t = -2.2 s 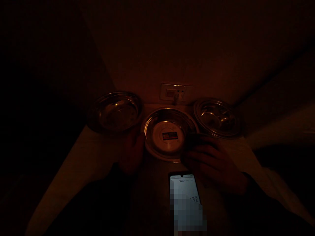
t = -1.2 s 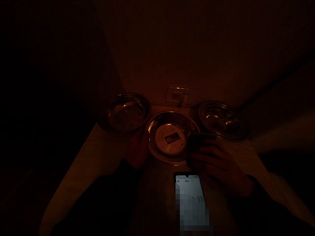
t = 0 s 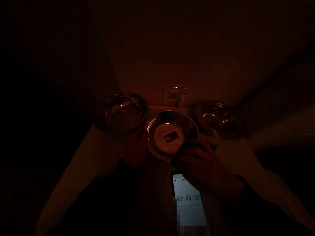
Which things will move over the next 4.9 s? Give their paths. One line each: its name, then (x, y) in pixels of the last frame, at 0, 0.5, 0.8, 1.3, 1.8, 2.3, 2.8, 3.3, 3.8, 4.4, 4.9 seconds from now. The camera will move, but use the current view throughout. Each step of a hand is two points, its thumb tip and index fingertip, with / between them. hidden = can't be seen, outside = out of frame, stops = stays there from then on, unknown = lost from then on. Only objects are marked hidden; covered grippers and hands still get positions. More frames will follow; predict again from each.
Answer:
dark wiping cloth: (188, 151) (187, 152) (185, 153) (184, 152) (184, 151) (184, 150) (184, 146) (186, 144) (186, 145) (184, 147) (187, 146)
right hand: (181, 167)/(176, 166) (180, 167)/(172, 166) (175, 166)/(166, 164) (175, 165)/(167, 163) (176, 165)/(169, 163) (178, 166)/(172, 165) (184, 164)/(177, 162) (183, 161)/(176, 160) (183, 161)/(175, 159) (179, 161)/(171, 158) (187, 159)/(179, 159)

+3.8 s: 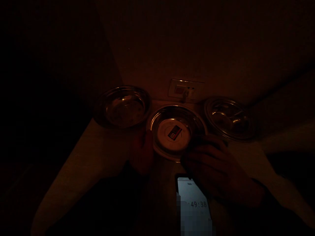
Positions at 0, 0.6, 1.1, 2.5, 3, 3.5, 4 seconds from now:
dark wiping cloth: (195, 147) (193, 149) (197, 148) (197, 153) (197, 151) (200, 149) (201, 148)
right hand: (192, 166)/(183, 163) (187, 165)/(178, 161) (197, 164)/(188, 163) (189, 171)/(179, 166) (193, 168)/(185, 163) (197, 171)/(188, 165) (199, 169)/(191, 165)

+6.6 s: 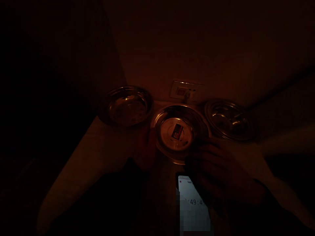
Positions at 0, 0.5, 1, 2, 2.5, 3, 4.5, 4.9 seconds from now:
round steel plate with sticker: (180, 133) (180, 133) (180, 131) (185, 129) (181, 128) (177, 127) (180, 126) (182, 126)
right hand: (195, 168)/(188, 166) (192, 169)/(185, 166) (195, 165)/(187, 162) (186, 166)/(177, 161) (197, 163)/(188, 158) (197, 159)/(190, 156) (187, 162)/(182, 160) (184, 163)/(178, 158)

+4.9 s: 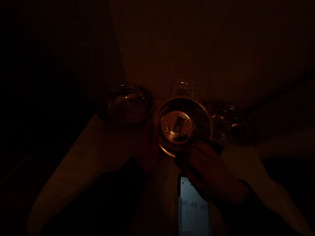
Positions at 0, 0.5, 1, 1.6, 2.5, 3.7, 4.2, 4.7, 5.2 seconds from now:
right hand: (184, 164)/(177, 159) (186, 165)/(181, 159) (188, 165)/(182, 161) (190, 164)/(183, 161) (182, 162)/(176, 161) (184, 162)/(176, 160) (185, 164)/(180, 164) (183, 163)/(175, 162) (181, 162)/(172, 159)

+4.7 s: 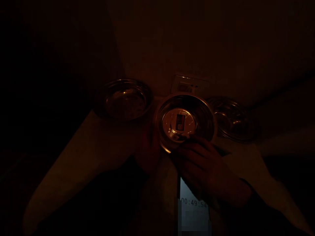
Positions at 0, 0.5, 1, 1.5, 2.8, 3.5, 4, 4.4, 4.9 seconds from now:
round steel plate with sticker: (186, 125) (186, 125) (181, 124) (184, 123) (186, 120) (184, 121) (180, 119) (182, 120) (183, 121)
dark wiping cloth: (191, 151) (190, 152) (191, 150) (191, 152) (190, 150) (197, 147) (197, 141) (201, 143) (206, 144)
right hand: (182, 161)/(175, 160) (181, 160)/(172, 157) (186, 160)/(179, 160) (180, 160)/(175, 156) (180, 157)/(173, 154) (193, 159)/(187, 157) (194, 155)/(187, 151) (202, 176)/(191, 150) (209, 177)/(196, 152)

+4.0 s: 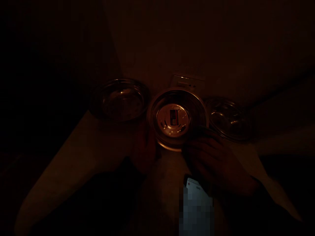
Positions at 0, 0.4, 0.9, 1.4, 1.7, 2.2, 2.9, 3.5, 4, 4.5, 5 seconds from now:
dark wiping cloth: (195, 142) (199, 144) (204, 144) (202, 143) (200, 142) (199, 144) (201, 137) (202, 137) (199, 140) stops
right hand: (192, 156)/(185, 152) (200, 177)/(189, 151) (207, 178)/(194, 152) (200, 176)/(191, 150) (196, 173)/(188, 147) (196, 167)/(187, 147) (196, 151)/(186, 144) (201, 151)/(190, 143) (193, 152)/(182, 146) (190, 153)/(180, 148) (195, 154)/(185, 148)

